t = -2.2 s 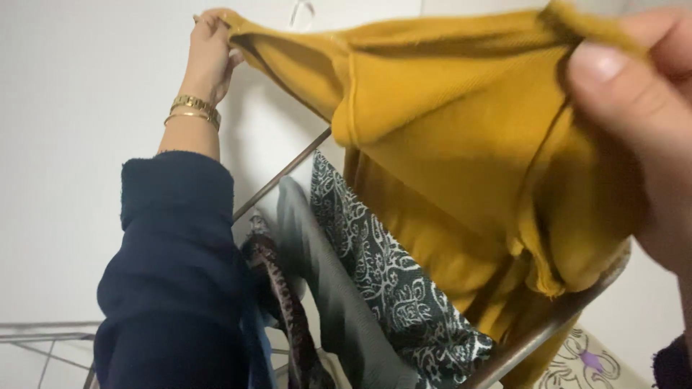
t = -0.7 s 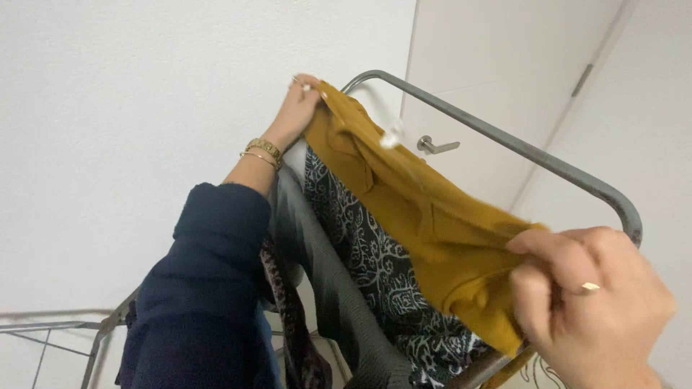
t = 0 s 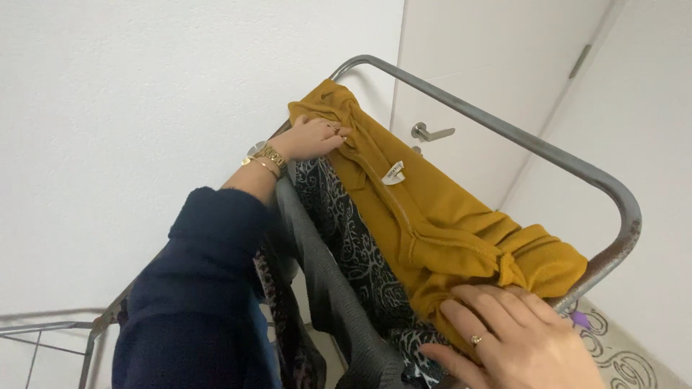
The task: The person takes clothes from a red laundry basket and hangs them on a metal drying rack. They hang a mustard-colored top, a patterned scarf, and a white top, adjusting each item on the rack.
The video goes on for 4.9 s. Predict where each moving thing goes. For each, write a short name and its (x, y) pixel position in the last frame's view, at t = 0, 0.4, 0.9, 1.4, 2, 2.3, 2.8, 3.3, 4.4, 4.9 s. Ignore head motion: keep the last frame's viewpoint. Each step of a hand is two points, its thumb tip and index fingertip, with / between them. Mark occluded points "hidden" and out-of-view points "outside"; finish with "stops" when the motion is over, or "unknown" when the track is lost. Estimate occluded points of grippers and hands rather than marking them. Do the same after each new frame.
mustard yellow top: (427, 216) (437, 214) (429, 194) (433, 203) (423, 193) (424, 193) (425, 189) (461, 256) (421, 183) (436, 194)
left hand: (343, 137)/(332, 152) (366, 143)/(357, 149) (431, 246)/(435, 252) (473, 296)/(475, 290) (533, 259)/(505, 254) (556, 253)/(545, 246) (599, 243)/(580, 200) (498, 221)/(545, 192) (430, 243)/(464, 239) (493, 261)/(443, 269)
right hand: (418, 346)/(445, 305) (423, 335)/(453, 260) outside outside (517, 313)/(540, 287) (570, 265)/(572, 261) (572, 223)/(577, 213) (541, 264)/(544, 262) (572, 229)/(543, 214) (577, 256)/(557, 242)

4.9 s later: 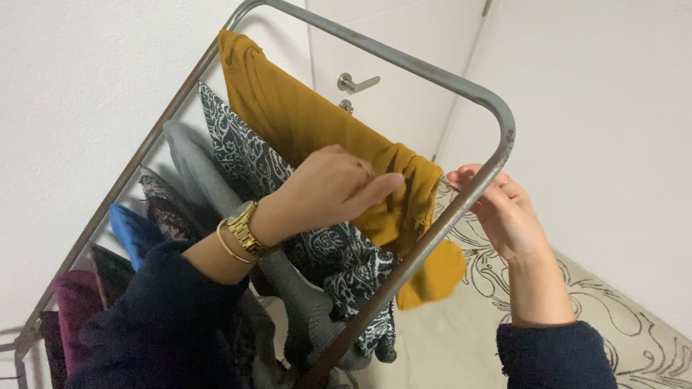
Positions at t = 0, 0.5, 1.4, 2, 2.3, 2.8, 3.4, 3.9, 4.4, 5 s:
mustard yellow top: (330, 132) (336, 149) (323, 140) (332, 137) (332, 137) (369, 163) (344, 155) (303, 135) (279, 123) (276, 125)
left hand: (397, 191)/(359, 209) (420, 216)/(386, 217) (411, 173)/(416, 168) (378, 170)/(332, 184) (256, 55)/(279, 98) (246, 38)/(221, 46) (205, 15)/(215, 25) (167, 18)/(183, 24) (177, 54)/(191, 60) (198, 51)/(196, 25)
right hand: (480, 178)/(465, 169) (427, 197)/(433, 175) (450, 257)/(448, 243) (519, 260)/(508, 254) (539, 176)/(535, 174) (400, 130)/(402, 129) (311, 77)/(330, 78) (266, 46)/(264, 27) (253, 34)/(257, 20) (224, 55)/(226, 31)

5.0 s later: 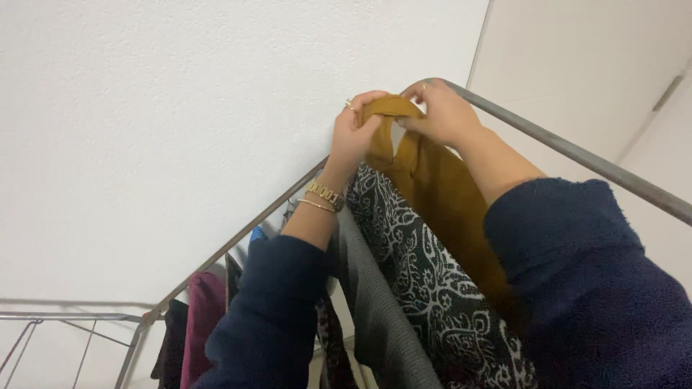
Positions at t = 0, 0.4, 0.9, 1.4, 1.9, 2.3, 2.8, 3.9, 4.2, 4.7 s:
mustard yellow top: (446, 200) (444, 195) (464, 213) (524, 260) (509, 249) (515, 258) (513, 264) (488, 243) (487, 246) (480, 253)
left hand: (383, 119)/(388, 99) (347, 120)/(351, 102) (373, 103)/(362, 99) (372, 95)/(351, 87) (392, 125)/(387, 122) (393, 140)/(389, 143) (403, 154)/(414, 149) (386, 92)/(387, 95) (384, 94)/(394, 93) (404, 125)/(410, 128)
right hand: (398, 124)/(404, 104) (432, 99)/(433, 100) (405, 120)/(393, 103) (497, 165)/(479, 168) outside/(598, 375) outside outside/(675, 368) (655, 333)/(690, 333) (662, 312)/(669, 317) (640, 309)/(687, 350)

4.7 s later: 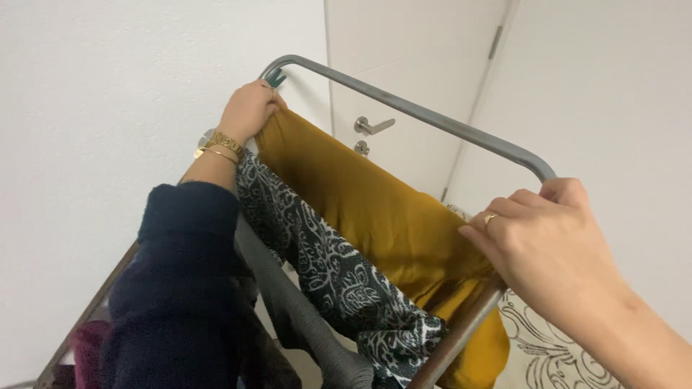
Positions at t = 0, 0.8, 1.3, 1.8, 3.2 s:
mustard yellow top: (373, 211) (376, 211) (395, 217) stops
left hand: (275, 106)/(283, 108) (275, 107)/(284, 105) (265, 125)/(244, 158) (140, 292)/(176, 316) unknown
right hand: (467, 222)/(500, 242) (459, 235)/(502, 255) (522, 244)/(540, 264) (549, 285)/(558, 296) outside

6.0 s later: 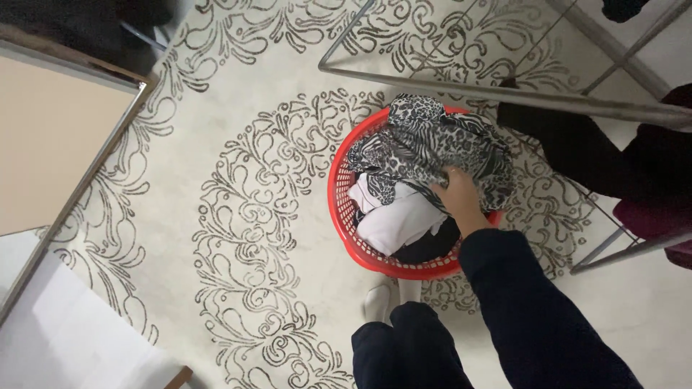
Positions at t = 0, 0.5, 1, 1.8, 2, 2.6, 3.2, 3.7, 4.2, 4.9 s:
black and white animal-print scarf: (432, 149) (455, 158) (482, 302) hidden hidden hidden hidden hidden hidden hidden
right hand: (432, 181)/(445, 168) (448, 198)/(462, 198) (485, 273)/(489, 299) unknown

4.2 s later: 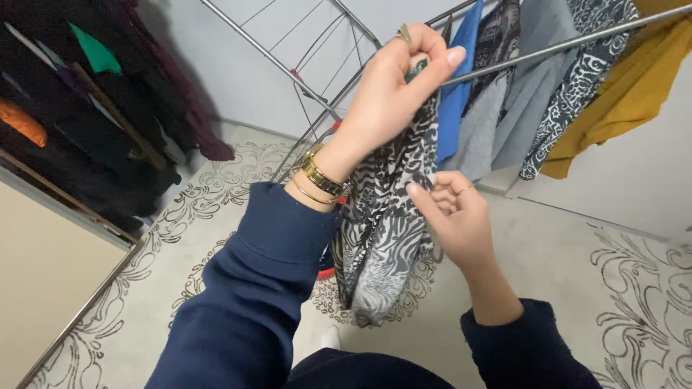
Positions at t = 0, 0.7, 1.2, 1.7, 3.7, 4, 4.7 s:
black and white animal-print scarf: (389, 216) (445, 225) (456, 230) (449, 203) (512, 231) (510, 230) (514, 251)
left hand: (457, 55)/(436, 72) (452, 82)/(440, 96) (422, 110)/(416, 118) (378, 157)/(392, 141) (397, 178)/(399, 169) (389, 166)/(389, 165) (416, 137)/(417, 134)
right hand: (414, 190)/(430, 190) (522, 177)/(521, 166) (509, 160)/(510, 155) (566, 109)/(572, 107) unknown

